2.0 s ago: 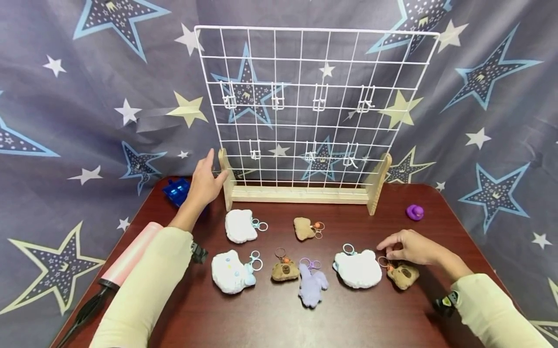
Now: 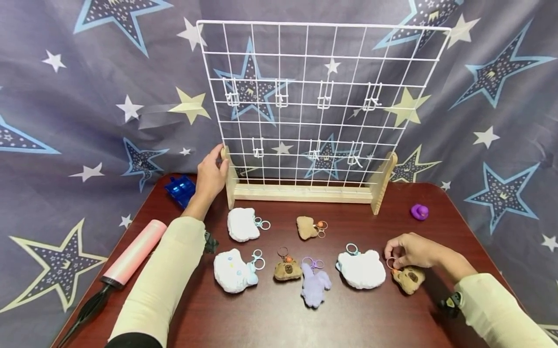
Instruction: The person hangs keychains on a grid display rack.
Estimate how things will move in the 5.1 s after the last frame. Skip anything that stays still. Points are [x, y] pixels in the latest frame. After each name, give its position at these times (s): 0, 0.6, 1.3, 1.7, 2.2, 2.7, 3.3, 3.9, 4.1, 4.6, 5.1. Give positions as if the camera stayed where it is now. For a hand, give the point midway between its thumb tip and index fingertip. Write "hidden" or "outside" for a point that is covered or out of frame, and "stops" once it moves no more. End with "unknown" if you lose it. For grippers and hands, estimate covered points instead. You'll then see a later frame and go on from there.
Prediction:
brown capybara plush keychain: [409, 279] [408, 279] [389, 234] [390, 219] [392, 201] [386, 172] [372, 146] [366, 136] [361, 134] stops
right hand: [385, 263] [386, 257] [396, 221] [397, 199] [398, 178] [394, 151] [382, 118] [373, 106] [370, 105] [370, 104] [373, 111]

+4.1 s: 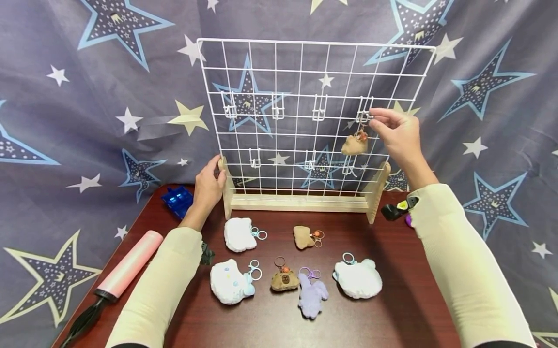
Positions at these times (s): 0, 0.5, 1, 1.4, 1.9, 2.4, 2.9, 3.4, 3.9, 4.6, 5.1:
right hand: [363, 117] [362, 116] [366, 122] [369, 140] [369, 170] [361, 199] [350, 226] [344, 242] [342, 253] [343, 255] [347, 255]

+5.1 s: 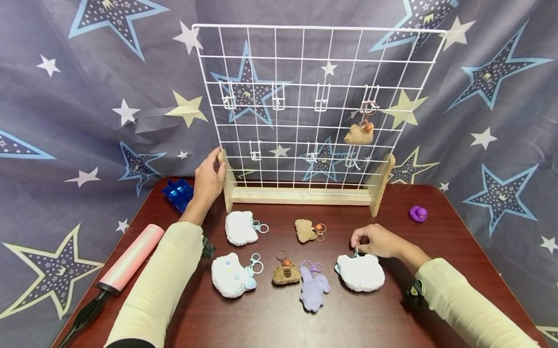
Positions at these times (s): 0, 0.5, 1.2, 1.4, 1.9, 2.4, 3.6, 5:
white cat plush keychain: [361, 273] [361, 272] [356, 260] [354, 253] [354, 236] [352, 203] [329, 148] [318, 138]
right hand: [350, 249] [349, 241] [353, 230] [354, 225] [356, 207] [354, 179] [331, 112] [322, 105]

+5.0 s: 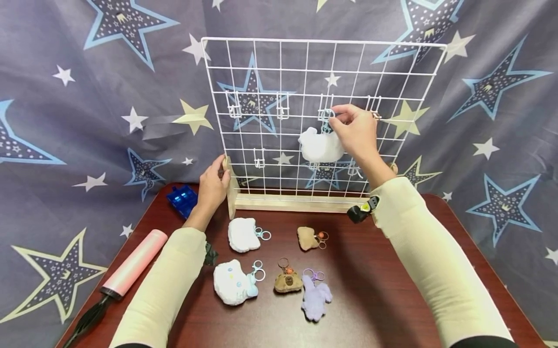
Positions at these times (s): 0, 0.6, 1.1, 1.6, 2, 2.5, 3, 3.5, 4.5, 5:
brown capybara plush keychain: [308, 238] [308, 238] [308, 238] [308, 238] [308, 238] [308, 238] [308, 238] [308, 238] [318, 234] [320, 225]
right hand: [326, 115] [330, 128] [326, 163] [322, 201] [322, 221] [321, 232] [319, 235] [322, 236] [317, 218] [315, 209]

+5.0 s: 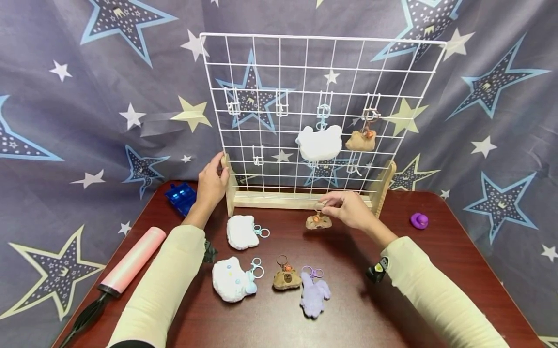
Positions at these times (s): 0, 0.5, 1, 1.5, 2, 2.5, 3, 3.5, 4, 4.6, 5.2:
brown capybara plush keychain: [318, 222] [312, 211] [301, 190] [287, 166] [282, 144] [277, 140] [280, 136] stops
right hand: [314, 206] [306, 192] [295, 169] [283, 139] [278, 115] [274, 112] [280, 125] [294, 157] [297, 197] [305, 241] [300, 266]

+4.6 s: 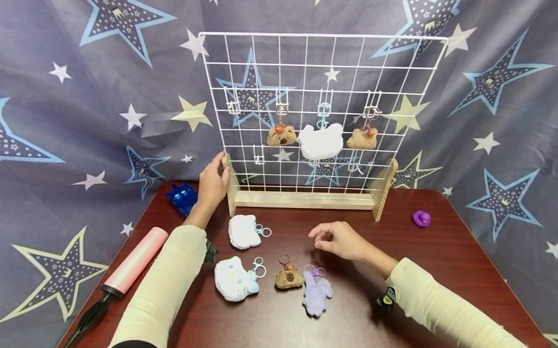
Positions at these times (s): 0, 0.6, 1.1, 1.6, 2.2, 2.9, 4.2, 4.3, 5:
purple bunny plush keychain: [316, 294] [316, 294] [316, 294] [316, 293] [312, 275] [301, 240] [266, 184] [262, 181] [233, 144]
right hand: [307, 240] [302, 265] [305, 268] [305, 265] [304, 248] [299, 224] [257, 154] [254, 152] [229, 113]

